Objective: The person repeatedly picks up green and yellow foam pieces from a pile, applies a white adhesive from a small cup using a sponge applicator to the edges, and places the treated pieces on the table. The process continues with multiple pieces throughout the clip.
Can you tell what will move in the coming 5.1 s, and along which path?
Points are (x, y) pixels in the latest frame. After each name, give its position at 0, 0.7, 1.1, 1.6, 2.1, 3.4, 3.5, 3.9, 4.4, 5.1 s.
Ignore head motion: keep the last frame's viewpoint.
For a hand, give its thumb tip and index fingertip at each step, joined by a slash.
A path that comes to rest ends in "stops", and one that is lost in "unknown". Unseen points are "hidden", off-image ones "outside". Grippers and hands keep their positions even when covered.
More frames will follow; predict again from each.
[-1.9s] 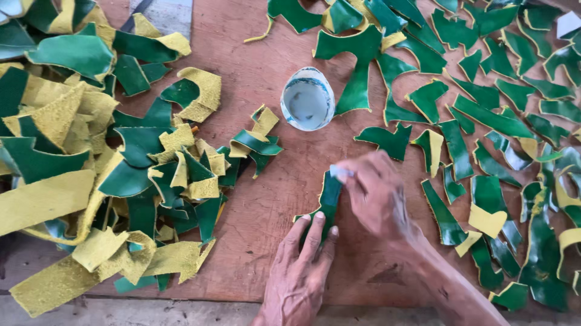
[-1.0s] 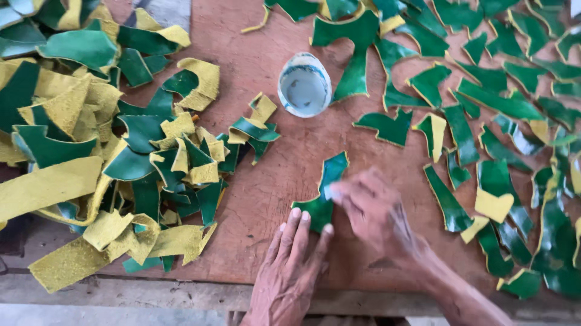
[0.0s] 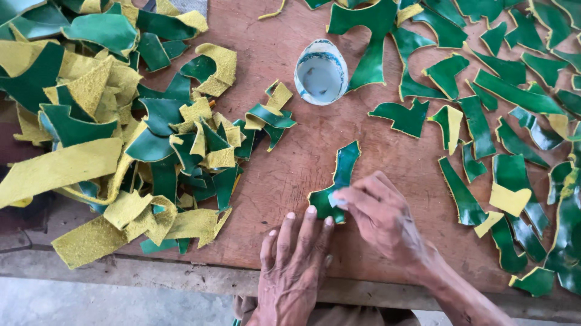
curved green piece with yellow backing: (338, 186) (339, 175) (335, 182) (342, 181) (338, 197) (341, 194) (337, 196) (341, 192) stops
small pale blue sponge applicator: (336, 199) (311, 198) (311, 216) (313, 210) (337, 230) (350, 179) (339, 185) (335, 211) (338, 215) (328, 211)
left hand: (328, 257)/(327, 220) (314, 252)/(317, 220) (290, 219)/(284, 177) (280, 225)/(277, 173) (307, 225)/(293, 179) (336, 231)/(305, 181) (336, 231)/(303, 182) (336, 231)/(302, 185) (335, 230)/(301, 186) (335, 231)/(295, 186)
right hand: (343, 198)/(334, 189) (330, 205)/(319, 198) (340, 220)/(318, 209) (339, 218)/(319, 206) (358, 230)/(338, 226) (351, 188)/(352, 178) (343, 196)/(343, 183) (339, 209)/(337, 199) (353, 215)/(340, 203) (336, 218)/(332, 205)

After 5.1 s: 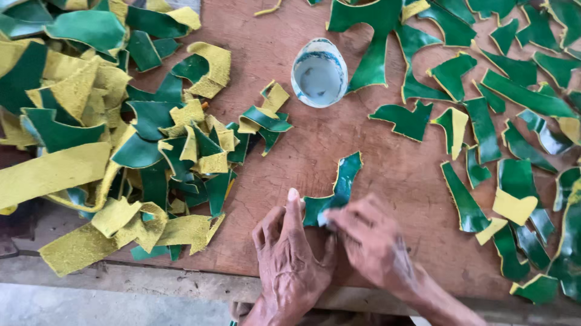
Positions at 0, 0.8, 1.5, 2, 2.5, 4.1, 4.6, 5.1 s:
curved green piece with yellow backing: (336, 198) (333, 199) (321, 201) (358, 209) (369, 189) outside outside outside
small pale blue sponge applicator: (324, 218) (342, 183) (318, 189) (412, 192) (423, 222) hidden hidden hidden
left hand: (331, 238)/(287, 193) (327, 238)/(286, 195) (327, 235)/(280, 193) (325, 244)/(300, 194) (375, 236)/(388, 193) outside outside outside
right hand: (333, 225)/(327, 212) (349, 190)/(348, 181) (324, 194)/(321, 180) (415, 194)/(426, 186) (425, 226)/(436, 217) (376, 233)/(393, 227) unknown

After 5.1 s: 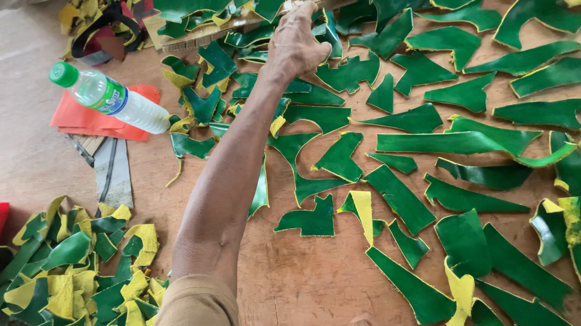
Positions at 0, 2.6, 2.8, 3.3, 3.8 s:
curved green piece with yellow backing: (327, 34) (334, 47) (334, 47) hidden hidden
small pale blue sponge applicator: hidden hidden outside (347, 318) (283, 325)
left hand: (324, 43)/(314, 5) (326, 59)/(336, 2) (329, 61)/(335, 2) (308, 307)/(321, 287) (180, 308)/(177, 297)

